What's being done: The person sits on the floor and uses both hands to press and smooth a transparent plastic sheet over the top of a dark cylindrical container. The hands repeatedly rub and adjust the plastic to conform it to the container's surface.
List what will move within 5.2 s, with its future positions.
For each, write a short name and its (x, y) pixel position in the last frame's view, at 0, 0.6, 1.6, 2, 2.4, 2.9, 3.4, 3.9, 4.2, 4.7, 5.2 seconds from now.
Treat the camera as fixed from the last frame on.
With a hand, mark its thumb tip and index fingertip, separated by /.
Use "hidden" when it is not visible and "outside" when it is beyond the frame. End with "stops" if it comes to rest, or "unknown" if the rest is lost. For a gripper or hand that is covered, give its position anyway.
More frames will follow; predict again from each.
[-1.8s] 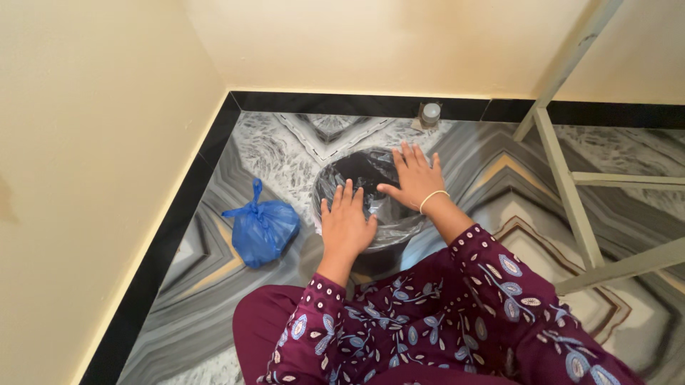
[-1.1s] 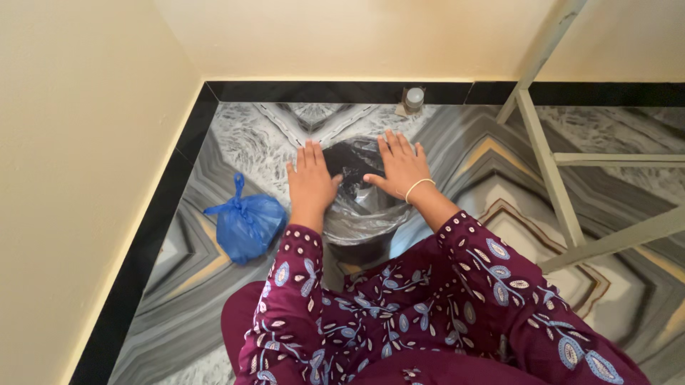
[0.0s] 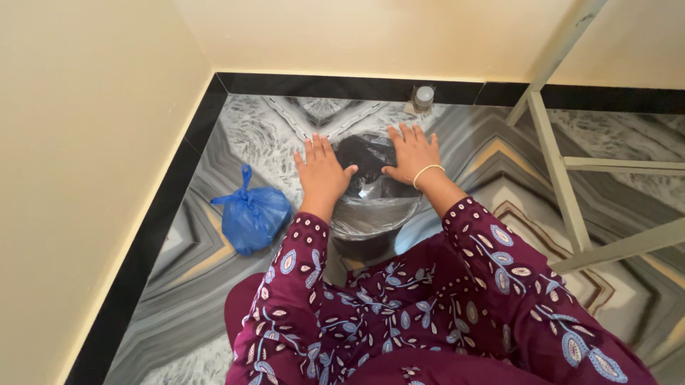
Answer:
left hand: (356, 168)/(321, 135) (356, 168)/(330, 127) (370, 215)/(351, 215) (372, 214)/(355, 209) (367, 221)/(357, 195) (366, 226)/(356, 195) (354, 180)/(332, 145) (351, 171)/(324, 140) (351, 173)/(325, 140) (356, 163)/(333, 126) (355, 167)/(331, 129)
right hand: (385, 172)/(391, 126) (383, 164)/(394, 116) (378, 190)/(397, 143) (379, 192)/(392, 150) (375, 227)/(377, 199) (382, 194)/(386, 162) (382, 178)/(399, 134) (374, 162)/(392, 119) (371, 172)/(379, 125) (369, 169)/(380, 125) (375, 163)/(396, 120)

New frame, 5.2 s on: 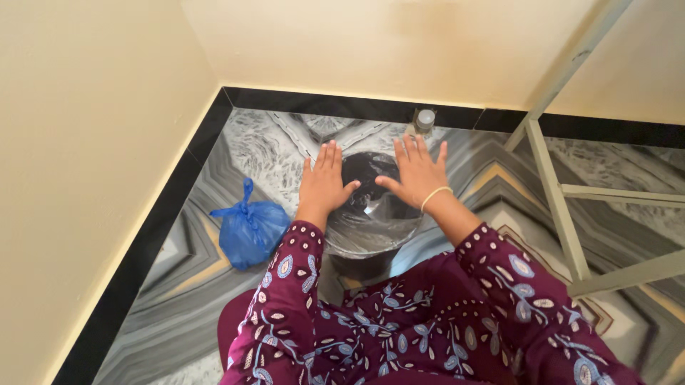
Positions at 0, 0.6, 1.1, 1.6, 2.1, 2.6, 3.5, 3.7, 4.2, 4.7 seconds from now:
left hand: (358, 184)/(336, 145) (348, 183)/(318, 147) (346, 197)/(316, 161) (345, 194)/(316, 161) (360, 210)/(326, 178) (360, 212)/(327, 180) (375, 223)/(340, 190) (375, 222)/(339, 190) (372, 210)/(333, 175) (358, 194)/(325, 158)
right hand: (378, 181)/(400, 140) (377, 194)/(400, 151) (383, 180)/(407, 144) (376, 208)/(401, 165) (376, 208)/(402, 164) (375, 220)/(395, 176) (376, 226)/(395, 184) (379, 201)/(394, 160) (377, 199)/(393, 154) (376, 196)/(392, 152)

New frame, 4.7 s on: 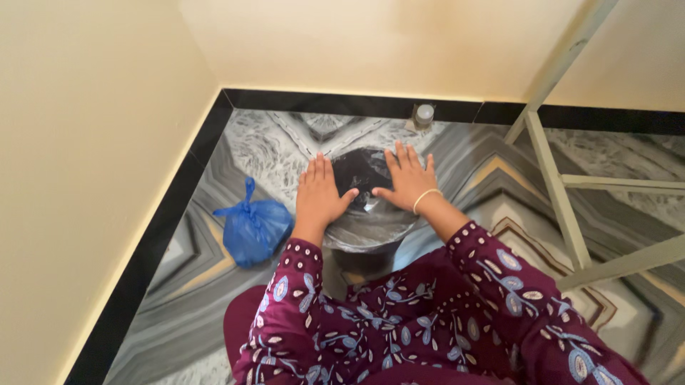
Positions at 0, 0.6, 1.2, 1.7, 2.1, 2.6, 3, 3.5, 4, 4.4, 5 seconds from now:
left hand: (356, 191)/(323, 157) (360, 190)/(323, 155) (367, 181)/(337, 143) (370, 178)/(339, 144) (363, 173)/(341, 146) (365, 179)/(344, 147) (356, 174)/(336, 139) (362, 196)/(335, 168) (361, 195)/(334, 169) (354, 200)/(329, 170) (330, 199)/(302, 179)
right hand: (374, 193)/(389, 149) (371, 175)/(386, 133) (372, 172)/(384, 136) (371, 192)/(372, 145) (370, 179)/(375, 136) (375, 196)/(386, 150) (374, 200)/(388, 155) (378, 198)/(387, 156) (375, 210)/(402, 165) (374, 210)/(398, 167) (391, 174)/(408, 139)

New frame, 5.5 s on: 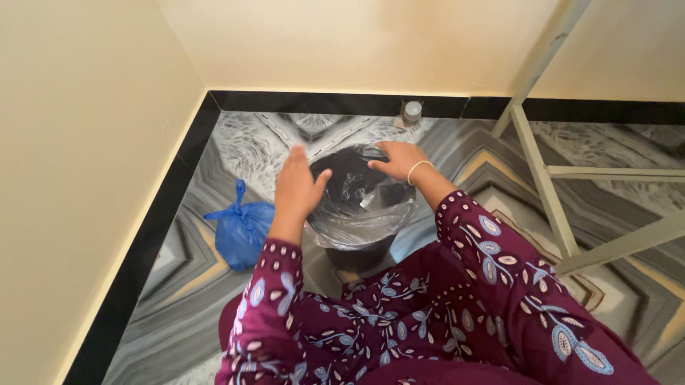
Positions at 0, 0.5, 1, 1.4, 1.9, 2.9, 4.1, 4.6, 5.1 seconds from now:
left hand: (327, 171)/(298, 144) (318, 173)/(314, 154) (343, 176)/(317, 142) (342, 185)/(315, 151) (348, 203)/(320, 175) (347, 227)/(327, 198) (372, 211)/(342, 173) (371, 208)/(340, 176) (366, 189)/(341, 156)
right hand: (371, 165)/(378, 146) (372, 159)/(382, 137) (351, 183)/(351, 136) (372, 200)/(389, 151) (375, 195)/(393, 151) (363, 226)/(369, 182) (371, 230)/(380, 178) (366, 189)/(383, 145) (367, 196)/(381, 148)

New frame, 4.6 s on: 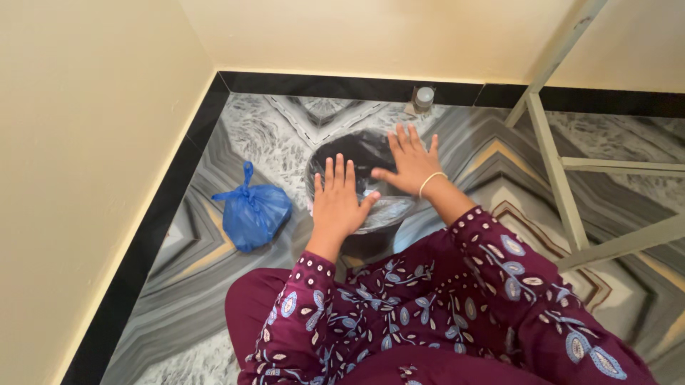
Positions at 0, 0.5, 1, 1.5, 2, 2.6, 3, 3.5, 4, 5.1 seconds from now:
left hand: (377, 194)/(347, 160) (373, 174)/(348, 141) (369, 174)/(344, 144) (369, 161)/(344, 130) (367, 166)/(338, 134) (367, 165)/(338, 134) (366, 165)/(340, 132) (364, 169)/(342, 132) (362, 181)/(332, 145) (351, 173)/(327, 148)
right hand: (373, 175)/(392, 131) (373, 182)/(389, 134) (372, 167)/(382, 121) (373, 171)/(386, 127) (374, 166)/(386, 122) (373, 172)/(379, 129) (373, 172)/(377, 129) (376, 179)/(385, 134) (378, 184)/(391, 135) (371, 196)/(397, 149)

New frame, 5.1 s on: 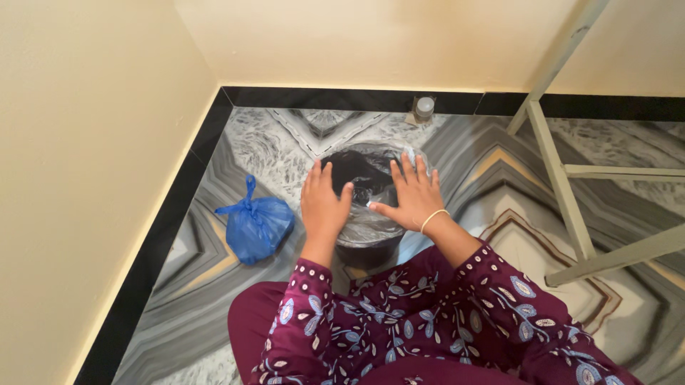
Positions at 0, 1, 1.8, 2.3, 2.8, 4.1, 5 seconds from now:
left hand: (351, 185)/(326, 161) (362, 200)/(342, 180) (351, 176)/(324, 147) (348, 175)/(318, 147) (351, 173)/(317, 146) (358, 182)/(321, 159) (351, 193)/(315, 170)
right hand: (371, 208)/(396, 160) (371, 172)/(389, 132) (371, 177)/(392, 137) (382, 173)/(398, 131) (372, 177)/(380, 133) (374, 186)/(399, 141) (376, 182)/(400, 139)

